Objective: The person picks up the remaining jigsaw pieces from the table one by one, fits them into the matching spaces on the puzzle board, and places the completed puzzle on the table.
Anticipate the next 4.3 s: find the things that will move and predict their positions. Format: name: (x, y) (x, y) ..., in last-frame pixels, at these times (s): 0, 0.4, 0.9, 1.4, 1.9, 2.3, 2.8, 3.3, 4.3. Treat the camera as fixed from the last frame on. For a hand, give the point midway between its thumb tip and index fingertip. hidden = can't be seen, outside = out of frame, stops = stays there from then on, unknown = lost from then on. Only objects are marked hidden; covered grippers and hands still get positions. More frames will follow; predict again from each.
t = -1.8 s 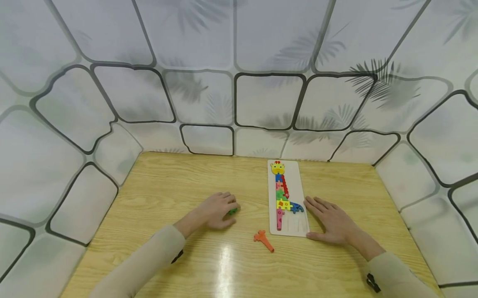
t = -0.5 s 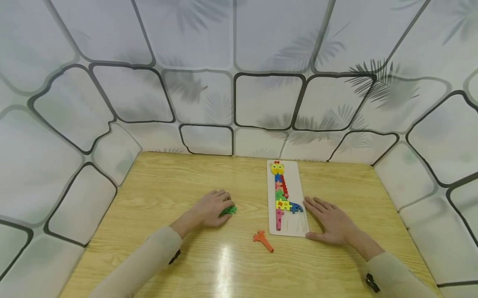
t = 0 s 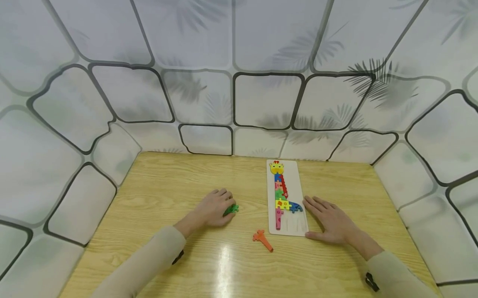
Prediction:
left hand: (235, 209) (236, 209) (237, 208) (238, 212) (235, 216) (233, 218) stops

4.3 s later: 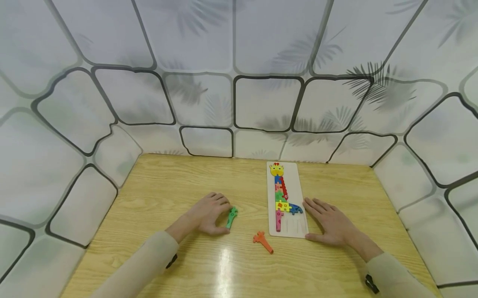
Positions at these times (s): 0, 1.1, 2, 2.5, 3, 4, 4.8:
light green puzzle piece: (232, 217) (247, 217) (260, 217) (265, 217) (271, 218) (279, 218) (285, 219)
left hand: (232, 218) (247, 218) (260, 218) (265, 218) (270, 220) (279, 220) (283, 221)

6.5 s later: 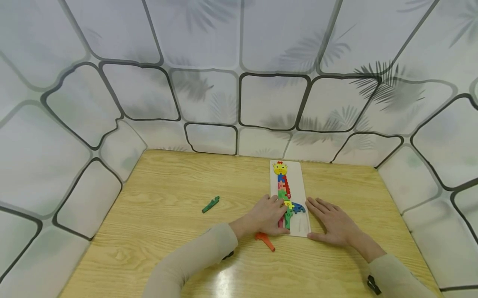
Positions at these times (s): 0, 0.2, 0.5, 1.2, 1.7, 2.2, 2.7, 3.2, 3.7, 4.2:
left hand: (287, 220) (287, 221) (287, 221) (285, 221) (285, 221) (285, 221) (285, 222) (277, 224) (269, 225) (264, 236)

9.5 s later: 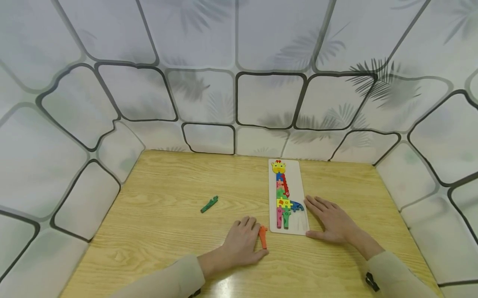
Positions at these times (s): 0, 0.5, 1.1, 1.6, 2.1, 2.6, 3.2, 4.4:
orange puzzle piece: (263, 236) (261, 235) (263, 234) (268, 228) (274, 224) (280, 221) (288, 221) (293, 219)
left hand: (264, 238) (261, 236) (263, 235) (268, 230) (274, 226) (279, 222) (287, 223) (292, 220)

